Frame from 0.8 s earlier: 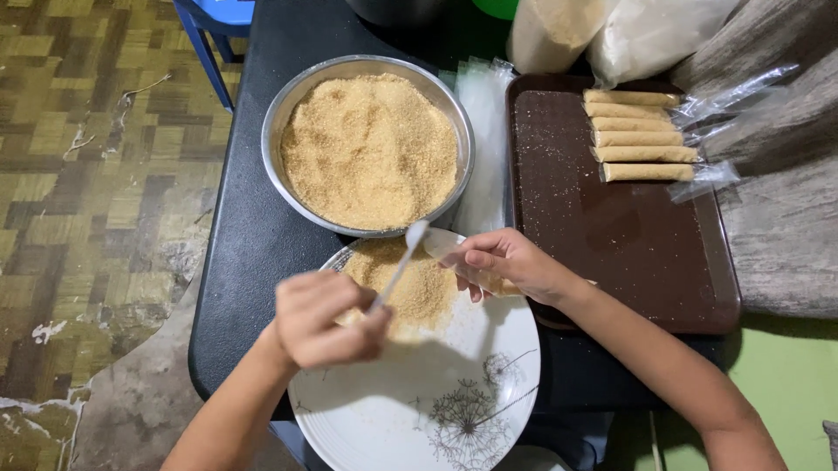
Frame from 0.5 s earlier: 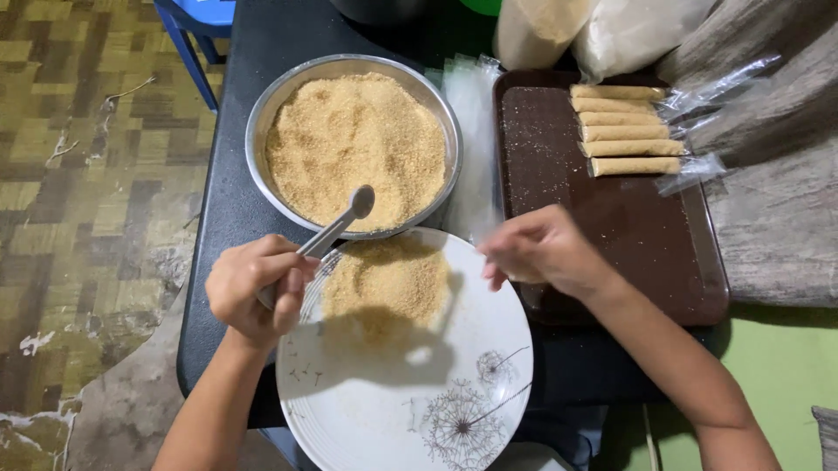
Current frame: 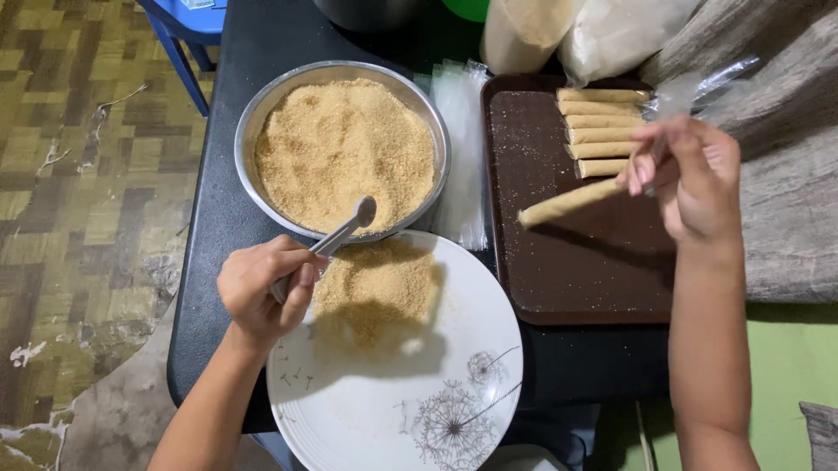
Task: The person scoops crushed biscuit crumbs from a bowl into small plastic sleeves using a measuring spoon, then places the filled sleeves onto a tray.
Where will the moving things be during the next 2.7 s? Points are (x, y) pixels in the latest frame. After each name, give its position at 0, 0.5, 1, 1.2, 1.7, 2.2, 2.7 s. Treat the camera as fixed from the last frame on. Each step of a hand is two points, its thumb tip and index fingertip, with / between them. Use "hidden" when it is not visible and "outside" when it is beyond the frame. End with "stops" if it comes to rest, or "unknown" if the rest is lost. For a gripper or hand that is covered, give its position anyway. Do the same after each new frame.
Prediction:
gray measuring spoon: (327, 245) (326, 239) (318, 233) (319, 233) (323, 237) (349, 299) (373, 318)
crumb-filled plastic sleeve: (584, 198) (591, 184) (582, 181) (591, 188) (573, 206) (494, 261) (417, 261)
left hand: (305, 260)/(317, 265) (303, 255)/(316, 261) (294, 248)/(306, 254) (296, 248)/(311, 253) (302, 248)/(315, 252) (366, 264)/(361, 295) (409, 298)/(414, 283)
right hand: (678, 133)/(640, 140) (672, 118)/(651, 108) (617, 159)/(619, 147) (633, 143)/(635, 140) (579, 209)/(573, 156) (502, 250)/(503, 210) (417, 258)/(408, 218)

